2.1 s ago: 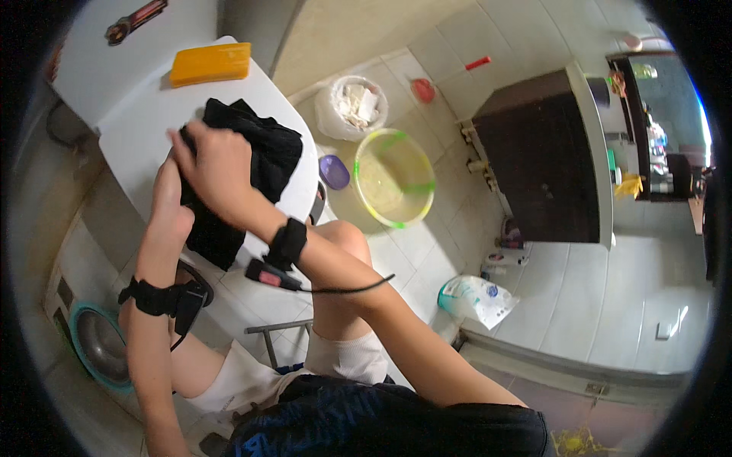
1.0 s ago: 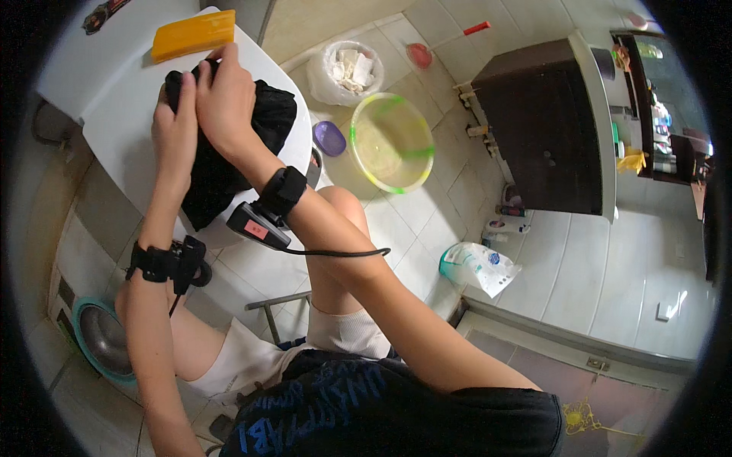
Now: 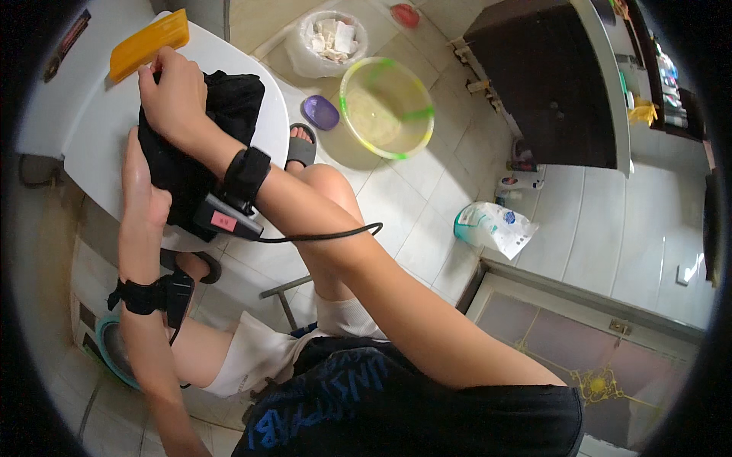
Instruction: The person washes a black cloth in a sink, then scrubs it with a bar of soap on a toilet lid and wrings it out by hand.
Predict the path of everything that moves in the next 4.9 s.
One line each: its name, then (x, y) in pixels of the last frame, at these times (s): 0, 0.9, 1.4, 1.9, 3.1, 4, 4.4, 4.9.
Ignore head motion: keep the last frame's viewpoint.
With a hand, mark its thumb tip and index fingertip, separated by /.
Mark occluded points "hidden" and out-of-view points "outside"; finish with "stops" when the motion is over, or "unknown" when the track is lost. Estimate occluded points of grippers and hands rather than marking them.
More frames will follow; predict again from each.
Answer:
black cloth: (194, 154) (170, 136) (173, 154) (221, 112) (180, 143) (186, 157) (183, 144) (135, 168)
orange soap bar: (148, 43) (148, 43) (148, 43) (148, 43) (148, 43) (142, 113) (145, 81) (159, 49)
left hand: (133, 114)/(155, 116) (91, 109)/(113, 99) (121, 87)/(142, 83) (201, 74)/(210, 83) (131, 118)/(129, 122) (97, 139)/(139, 111) (113, 116)/(140, 110) (86, 120)/(104, 111)
right hand: (140, 72)/(152, 77) (171, 47)/(182, 48) (174, 87)/(179, 72) (224, 7)/outside (193, 35)/(196, 11) (151, 129)/(140, 90) (158, 88)/(149, 57) (169, 56)/(165, 31)

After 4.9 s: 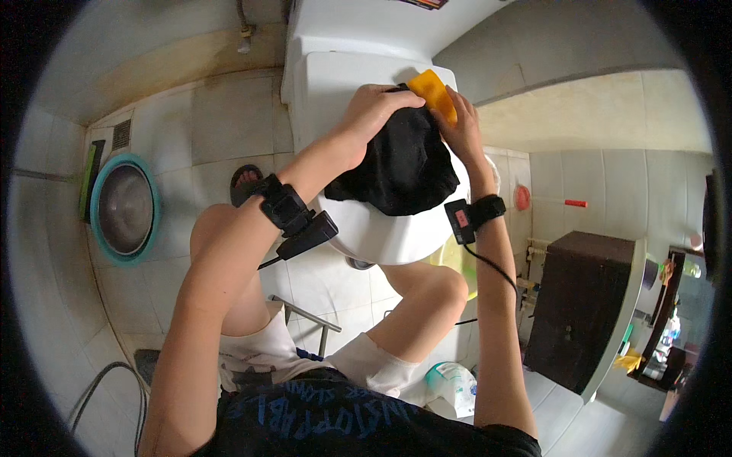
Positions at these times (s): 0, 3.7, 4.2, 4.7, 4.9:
black cloth: (398, 162) hidden (378, 236) (370, 239) (397, 218)

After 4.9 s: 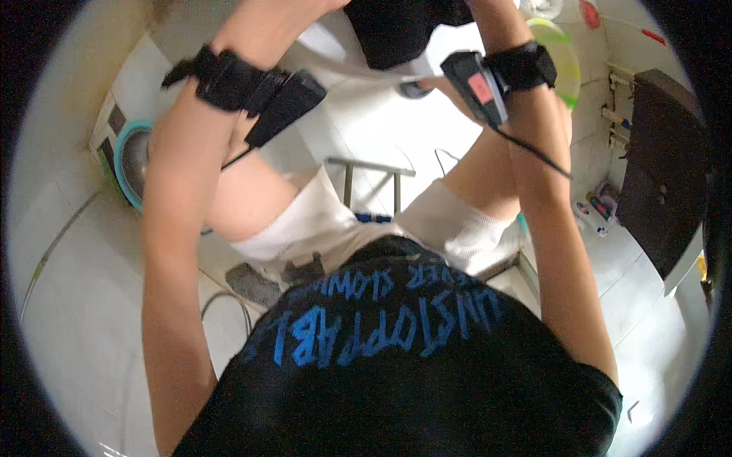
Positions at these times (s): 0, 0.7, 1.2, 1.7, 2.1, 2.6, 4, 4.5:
black cloth: (398, 25) outside outside outside outside outside outside outside
orange soap bar: hidden outside outside outside hidden outside (374, 26) outside
left hand: outside (370, 22)/outside (332, 30)/(349, 15) outside outside outside unknown

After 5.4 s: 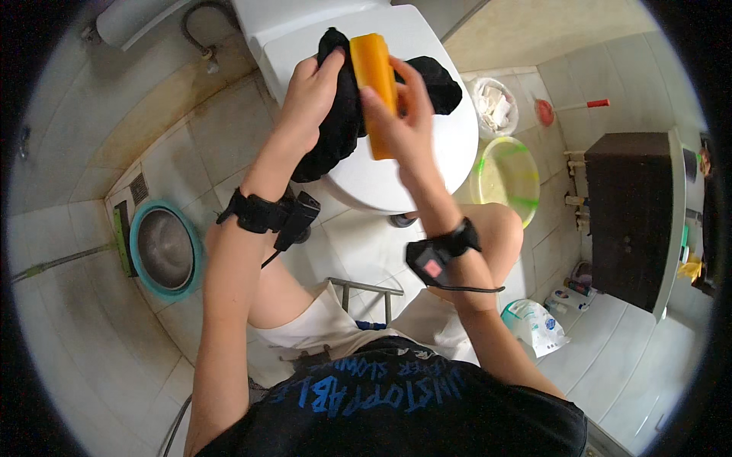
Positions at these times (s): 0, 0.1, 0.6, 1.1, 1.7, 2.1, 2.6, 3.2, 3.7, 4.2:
black cloth: (343, 109) (334, 110) (335, 96) (334, 96) (341, 68) (385, 80) (363, 89) (360, 122) (384, 122) (388, 106)
orange soap bar: (374, 91) (363, 90) (417, 71) (425, 25) (418, 32) stops
left hand: (333, 47)/(342, 68) (327, 46)/(338, 66) (302, 32)/(325, 42) (311, 46)/(293, 59) (291, 12)/(310, 14) (347, 28)/(339, 46) (363, 41)/(389, 59) (397, 73)/(407, 88) (394, 78)/(411, 89) (364, 57)/(373, 60)
right hand: (357, 94)/(385, 62) (355, 99)/(386, 66) (420, 84)/(437, 58) (424, 39)/(433, 12) (404, 93)/(406, 57) (463, 52)/(447, 48) (370, 85)/(383, 81) (417, 60)/(411, 81) (418, 53)/(416, 69) (428, 57)/(422, 68)

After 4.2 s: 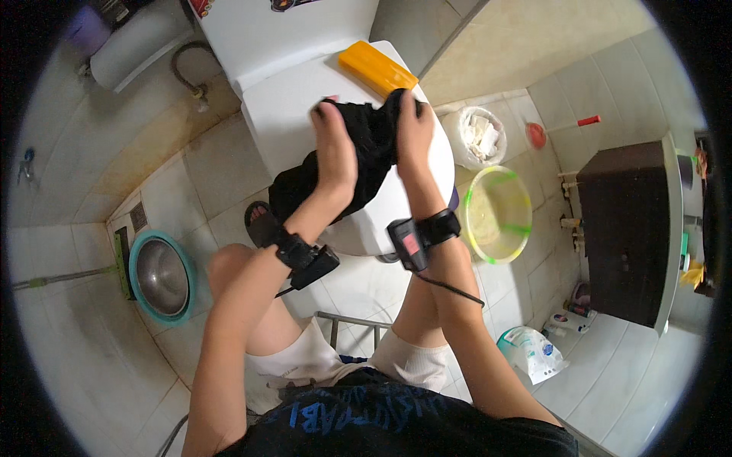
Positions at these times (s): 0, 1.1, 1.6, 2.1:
black cloth: (360, 149) (337, 173) (337, 183) (412, 279)
left hand: (331, 104)/(345, 103) (323, 130)/(340, 131) (319, 106)/(330, 117) (328, 122)/(345, 172)
right hand: (400, 96)/(397, 106) (351, 109)/(359, 118) (436, 123)/(425, 141) (583, 186)/(546, 193)

